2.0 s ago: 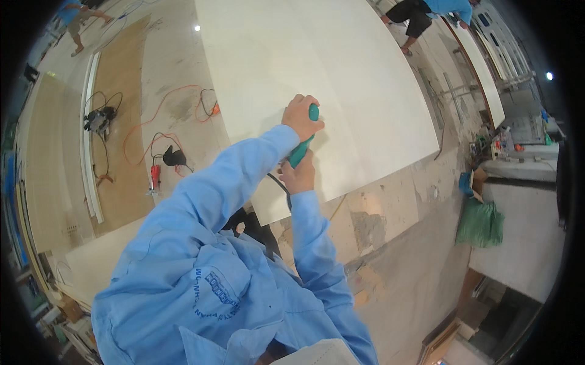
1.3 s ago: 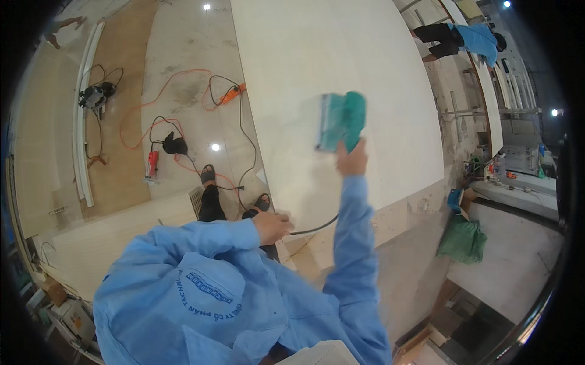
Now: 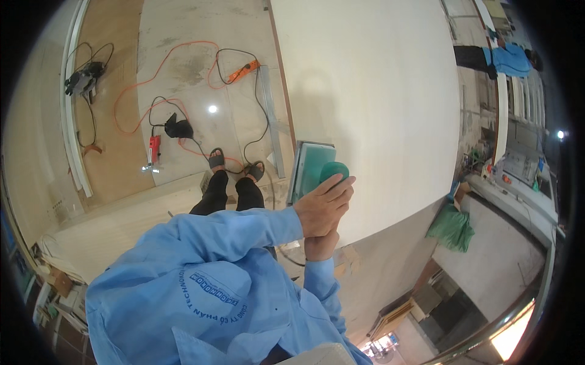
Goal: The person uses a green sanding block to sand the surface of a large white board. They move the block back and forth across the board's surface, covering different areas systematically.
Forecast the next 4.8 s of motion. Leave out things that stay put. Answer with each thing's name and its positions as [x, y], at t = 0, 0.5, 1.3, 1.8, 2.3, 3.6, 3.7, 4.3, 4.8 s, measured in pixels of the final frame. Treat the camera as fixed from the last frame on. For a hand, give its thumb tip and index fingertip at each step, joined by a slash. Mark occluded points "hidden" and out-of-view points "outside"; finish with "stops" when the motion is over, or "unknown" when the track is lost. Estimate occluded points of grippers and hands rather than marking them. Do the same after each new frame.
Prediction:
green electric sander: [316, 175] [319, 123] [303, 66] [397, 123] [359, 156] [429, 150] [422, 151] [425, 175] [373, 148]
left hand: [340, 206]/[346, 191] [343, 153]/[346, 139] [335, 95]/[335, 81] [406, 155]/[411, 146] [370, 194]/[383, 180] [359, 149]/[376, 138] [349, 155]/[366, 143] [428, 185]/[438, 183] [376, 174]/[396, 156]
right hand: [313, 210]/[339, 192] [318, 165]/[340, 143] [309, 113]/[323, 94] [387, 155]/[407, 145] [339, 197]/[358, 185] [420, 157]/[422, 165] [413, 159]/[417, 168] [412, 180]/[415, 187] [340, 167]/[348, 163]

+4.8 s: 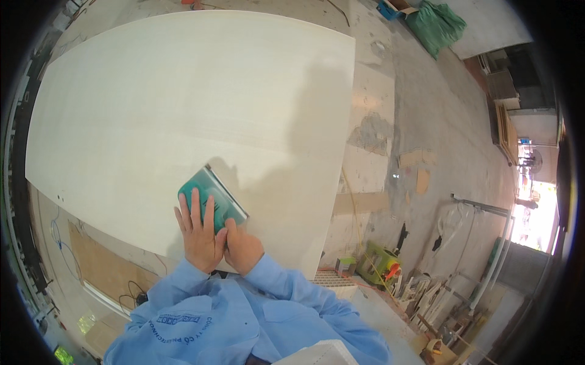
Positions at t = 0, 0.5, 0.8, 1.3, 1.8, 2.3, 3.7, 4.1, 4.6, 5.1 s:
green electric sander: [210, 201] [210, 103] [156, 209] [110, 194] [94, 177] [85, 188] [126, 148] [120, 162] [165, 36] [128, 133]
left hand: [228, 218]/[213, 188] [230, 111]/[220, 86] [174, 216]/[153, 195] [111, 192]/[105, 179] [92, 168]/[88, 158] [83, 183]/[79, 176] [126, 164]/[133, 143] [119, 179]/[124, 161] [89, 137]/[88, 129] [63, 160]/[63, 156]
right hand: [224, 235]/[229, 218] [215, 124]/[228, 111] [183, 227]/[186, 213] [129, 210]/[122, 187] [108, 187]/[107, 171] [100, 198]/[96, 183] [126, 178]/[143, 163] [113, 190]/[129, 175] [160, 43]/[176, 44] [118, 155]/[128, 155]

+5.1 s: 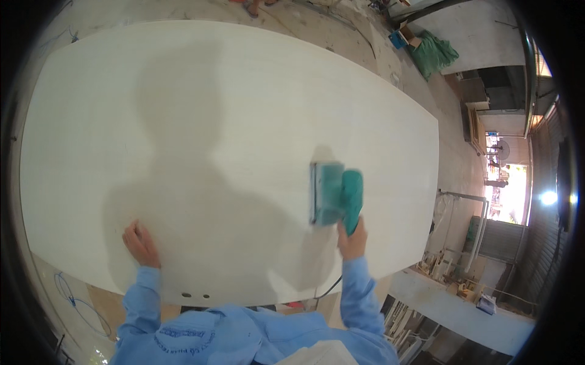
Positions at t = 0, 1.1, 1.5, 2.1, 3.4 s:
green electric sander: [336, 195] [274, 256] [274, 67] [213, 171] [219, 53]
left hand: [143, 230]/[137, 222] [129, 264]/[123, 256] [129, 279]/[122, 272] [130, 271]/[124, 264] [125, 272]/[117, 265]
right hand: [338, 220]/[348, 218] [277, 278]/[294, 272] [280, 78]/[295, 81] [223, 197]/[244, 185] [221, 61]/[244, 59]

